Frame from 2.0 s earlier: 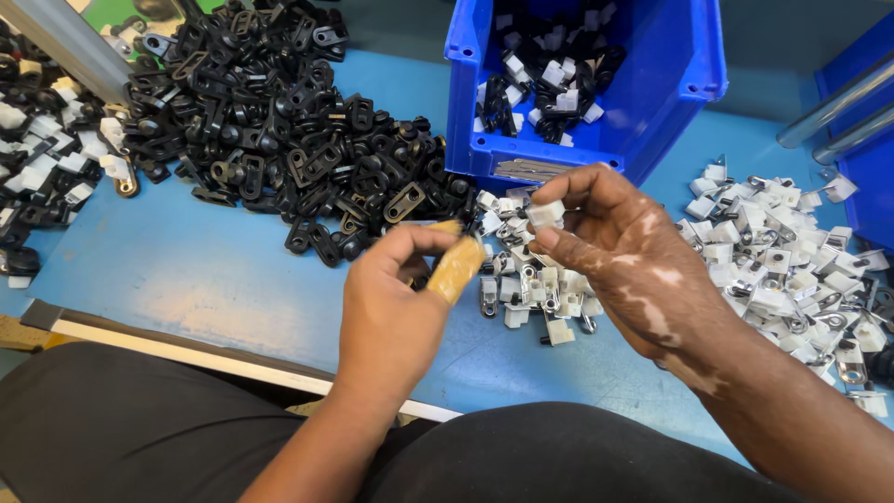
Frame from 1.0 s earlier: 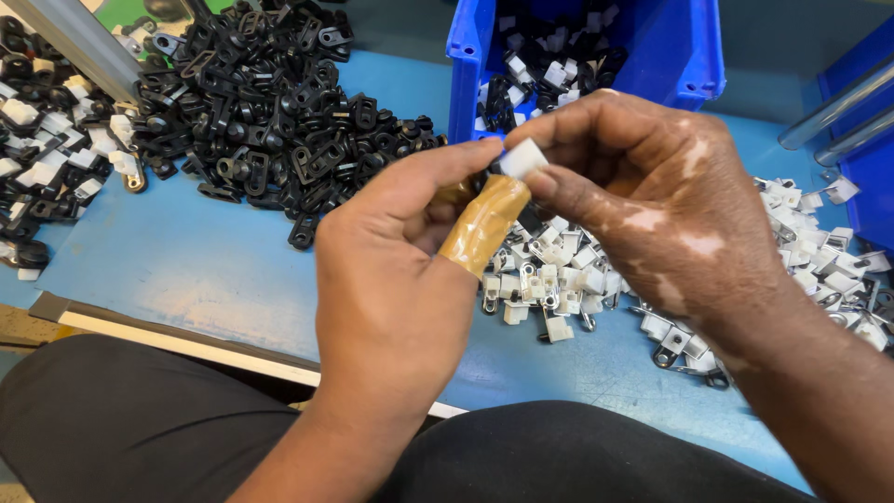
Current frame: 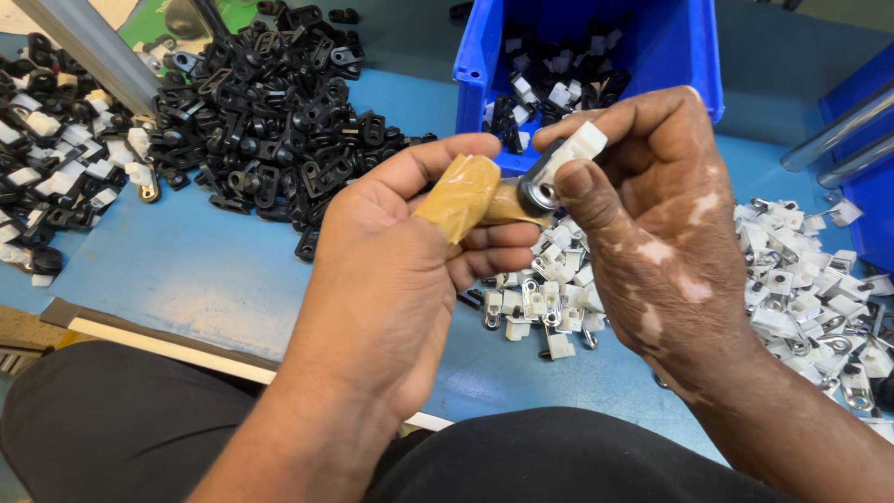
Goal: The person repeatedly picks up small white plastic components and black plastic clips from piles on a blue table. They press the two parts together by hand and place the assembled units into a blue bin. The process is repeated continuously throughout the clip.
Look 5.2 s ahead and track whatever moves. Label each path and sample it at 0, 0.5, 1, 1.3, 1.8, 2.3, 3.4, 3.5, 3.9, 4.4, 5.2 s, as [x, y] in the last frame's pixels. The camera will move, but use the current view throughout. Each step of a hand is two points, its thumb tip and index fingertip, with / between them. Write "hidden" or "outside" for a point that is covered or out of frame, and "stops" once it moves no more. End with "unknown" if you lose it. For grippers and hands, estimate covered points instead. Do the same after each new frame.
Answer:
white plastic block with metal tab: [576, 151] [606, 149] [561, 156] [562, 194] [589, 219] hidden hidden hidden hidden hidden hidden
black plastic clip: [538, 184] [548, 157] [510, 110] [564, 147] [578, 185] hidden hidden hidden hidden hidden hidden
white plastic block with metal tab: hidden hidden hidden hidden hidden hidden [520, 208] [527, 191] [527, 184] [551, 176] [603, 144]
black plastic clip: hidden hidden hidden hidden hidden [429, 276] [485, 207] [517, 232] [507, 218] [524, 232] [539, 150]
left hand: [499, 165]/[508, 148] [523, 149]/[513, 106] [495, 181]/[479, 119] [515, 180]/[523, 145] [532, 233]/[535, 194] [432, 313]/[444, 289] [474, 210]/[498, 207] [489, 205]/[494, 189] [477, 217]/[487, 180] [505, 208]/[499, 177] [504, 156]/[510, 111]
right hand: [566, 166]/[593, 133] [542, 163]/[550, 139] [531, 194]/[547, 151] [530, 226]/[579, 172] [546, 247]/[589, 188] [481, 277]/[488, 239] [526, 218]/[526, 184] [534, 207]/[527, 184] [517, 209]/[542, 156] [524, 201]/[562, 149] [573, 151]/[583, 116]

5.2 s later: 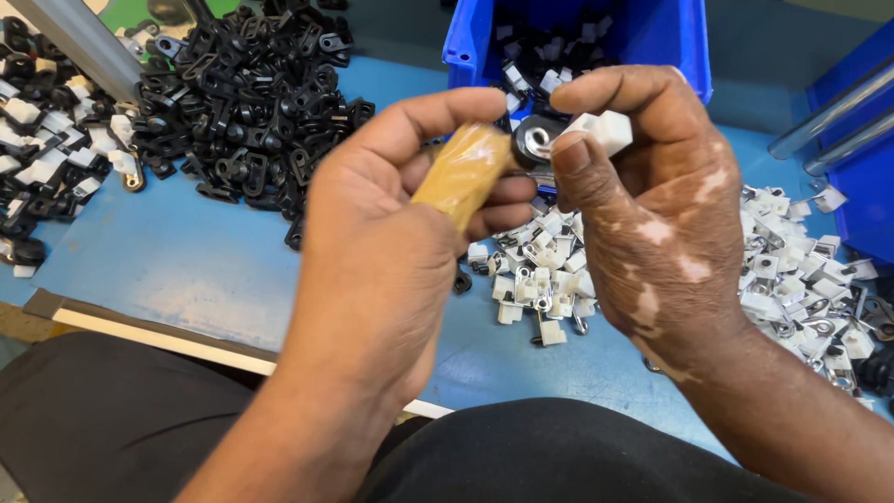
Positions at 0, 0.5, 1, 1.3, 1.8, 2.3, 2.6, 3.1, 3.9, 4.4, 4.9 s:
white plastic block with metal tab: [598, 136] [522, 176] [538, 192] [541, 202] [554, 287] hidden hidden hidden hidden hidden hidden
black plastic clip: [534, 141] [505, 135] [547, 136] [553, 166] [544, 277] hidden hidden hidden hidden hidden hidden
white plastic block with metal tab: hidden hidden hidden hidden hidden hidden [479, 199] [507, 200] [526, 147] [548, 153] [589, 148]
black plastic clip: hidden hidden hidden hidden hidden hidden [468, 244] [478, 211] [502, 145] [509, 183] [531, 180]
left hand: [498, 147]/[504, 102] [487, 121]/[472, 78] [493, 167]/[472, 116] [487, 232]/[481, 146] [438, 253]/[456, 202] [463, 266]/[448, 249] [449, 259]/[470, 216] [449, 218]/[477, 218] [484, 196]/[489, 123] [486, 168]/[489, 136] [515, 146]/[509, 118]
right hand: [567, 142]/[578, 108] [505, 211]/[538, 162] [483, 243]/[575, 160] [489, 244]/[575, 133] [539, 311]/[531, 236] [489, 282]/[502, 256] [494, 224]/[502, 209] [517, 224]/[517, 186] [531, 181]/[533, 133] [530, 191]/[571, 134] [555, 153]/[551, 108]

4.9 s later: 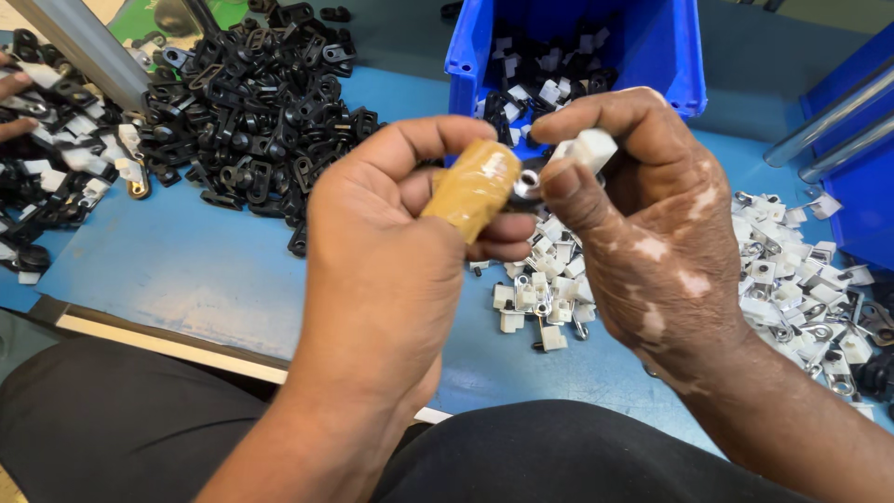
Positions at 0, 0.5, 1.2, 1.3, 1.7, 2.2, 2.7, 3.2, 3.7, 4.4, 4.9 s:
white plastic block with metal tab: [584, 154] [591, 171] [522, 220] [534, 205] [560, 206] hidden hidden hidden hidden hidden hidden
black plastic clip: [528, 184] [527, 184] [525, 184] [525, 183] [549, 170] hidden hidden hidden hidden hidden hidden
white plastic block with metal tab: hidden hidden hidden hidden hidden hidden [479, 267] [476, 212] [479, 191] [492, 136] [497, 151]
black plastic clip: hidden hidden hidden hidden hidden hidden [362, 284] [443, 249] [442, 205] [468, 151] [483, 197]
left hand: [513, 152]/[507, 124] [509, 188]/[488, 152] [493, 193]/[498, 152] [499, 199]/[509, 148] [517, 220]/[494, 163] [412, 290]/[405, 272] [376, 303]/[360, 265] [417, 257]/[428, 224] [422, 215]/[455, 216] [461, 196]/[451, 119] [443, 181]/[465, 165]
right hand: [551, 158]/[547, 115] [529, 190]/[541, 167] [493, 259]/[543, 190] [503, 251]/[557, 185] [542, 245]/[581, 190] [521, 292]/[515, 268] [482, 282]/[489, 265] [475, 231]/[476, 199] [492, 213]/[487, 174] [489, 163]/[491, 109] [496, 179]/[486, 139]

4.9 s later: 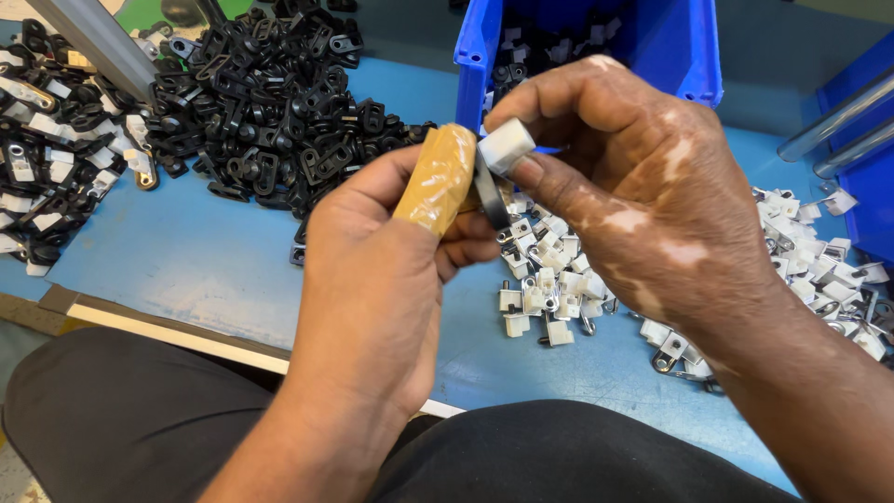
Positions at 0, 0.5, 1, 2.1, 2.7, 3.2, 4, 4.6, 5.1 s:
white plastic block with metal tab: [506, 145] [495, 138] [518, 137] [557, 133] [582, 147] [610, 123] [553, 205] [580, 163] hidden
black plastic clip: [490, 193] [474, 163] [497, 161] [516, 202] [536, 174] [541, 133] [566, 158] [567, 161] hidden
left hand: [449, 176]/[472, 160] [484, 173]/[473, 70] [478, 193]/[483, 89] [532, 117]/[528, 58] [500, 173]/[495, 134] [522, 154]/[505, 101] [532, 176]/[537, 118] [437, 267]/[437, 243] [390, 266]/[404, 215]
right hand: [504, 175]/[494, 133] [499, 168]/[495, 127] [534, 174]/[534, 115] [533, 173]/[577, 116] [532, 177]/[561, 111] [572, 121]/[574, 105] [518, 244]/[578, 173] [582, 204]/[604, 172] [506, 306]/[512, 277]

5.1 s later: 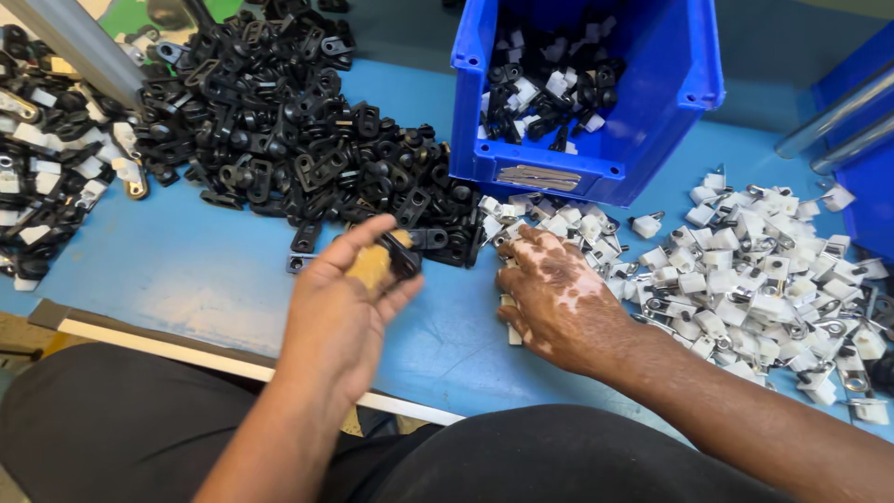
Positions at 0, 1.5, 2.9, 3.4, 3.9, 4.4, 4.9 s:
white plastic block with metal tab: hidden [514, 174] [577, 162] [550, 177] [543, 211] [570, 140] hidden
black plastic clip: [400, 254] [489, 188] [523, 186] [498, 112] [530, 180] [554, 132] hidden
left hand: [379, 277]/[392, 224] [475, 237]/[483, 168] [480, 196]/[460, 154] [488, 174]/[472, 114] [500, 173]/[507, 125] [384, 256]/[370, 236] [411, 321]/[404, 274]
right hand: [499, 314]/[504, 283] [521, 197]/[514, 171] [537, 185]/[543, 160] [518, 202]/[548, 153] [516, 273]/[584, 190] [578, 211]/[601, 146] [523, 315]/[519, 298]

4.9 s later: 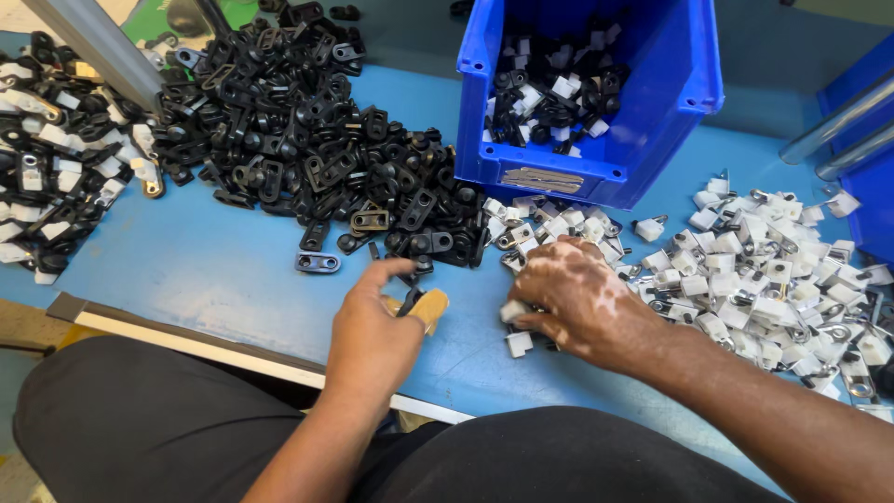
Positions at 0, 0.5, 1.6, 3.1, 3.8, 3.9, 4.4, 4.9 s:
white plastic block with metal tab: [515, 310] [509, 211] [532, 157] [502, 153] [543, 115] [562, 80] [635, 69] [716, 46]
black plastic clip: [411, 300] [489, 247] [506, 187] [485, 154] [514, 188] [519, 133] [593, 139] [663, 95]
left hand: [416, 323]/[409, 276] [457, 235]/[477, 235] [513, 188]/[532, 61] [465, 190]/[462, 121] [500, 146]/[499, 119] [482, 161]/[494, 120] [513, 145]/[503, 116] [582, 102]/[586, 83]
right hand: [527, 318]/[524, 301] [507, 236]/[506, 207] [534, 168]/[529, 127] [512, 179]/[512, 115] [542, 152]/[593, 106] [558, 141]/[605, 89] [636, 120]/[622, 60] [665, 111]/[697, 56]

